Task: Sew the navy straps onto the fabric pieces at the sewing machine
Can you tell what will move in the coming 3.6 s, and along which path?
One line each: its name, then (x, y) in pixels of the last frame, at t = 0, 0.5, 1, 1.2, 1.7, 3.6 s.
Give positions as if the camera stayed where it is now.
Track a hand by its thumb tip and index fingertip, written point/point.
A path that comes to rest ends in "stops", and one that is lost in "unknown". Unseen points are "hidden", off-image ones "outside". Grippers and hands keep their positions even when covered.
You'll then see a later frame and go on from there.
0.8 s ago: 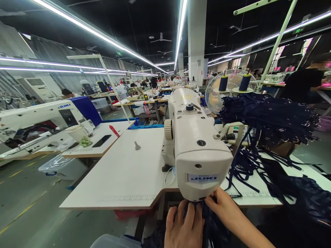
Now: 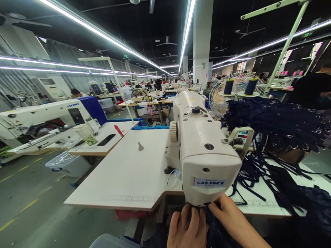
navy fabric piece: (212, 231) (211, 229) (213, 230) (206, 227) (209, 230) hidden
left hand: (204, 220)/(202, 210) (201, 221)/(200, 211) (209, 230)/(203, 211) (198, 227)/(203, 215) (201, 227)/(203, 214) unknown
right hand: (207, 199)/(205, 198) (207, 198)/(207, 202) (209, 197)/(208, 198) (207, 202)/(208, 204) (208, 199)/(210, 203) (229, 245)/(227, 243)

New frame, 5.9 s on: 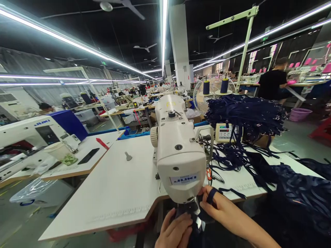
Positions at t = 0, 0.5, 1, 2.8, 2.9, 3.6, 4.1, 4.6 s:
navy fabric piece: (194, 226) (197, 234) (199, 234) (203, 224) (203, 224) (198, 216) (200, 219) (201, 220)
left hand: (190, 229)/(193, 223) (189, 229)/(195, 223) (189, 228)/(196, 222) (196, 221)/(193, 209) (196, 220)/(193, 208) unknown
right hand: (202, 201)/(203, 204) (197, 207)/(197, 203) (198, 208)/(194, 201) (187, 187)/(183, 184) (189, 188)/(183, 185) (186, 190)/(182, 183) (185, 187)/(183, 183) (189, 188)/(184, 180)

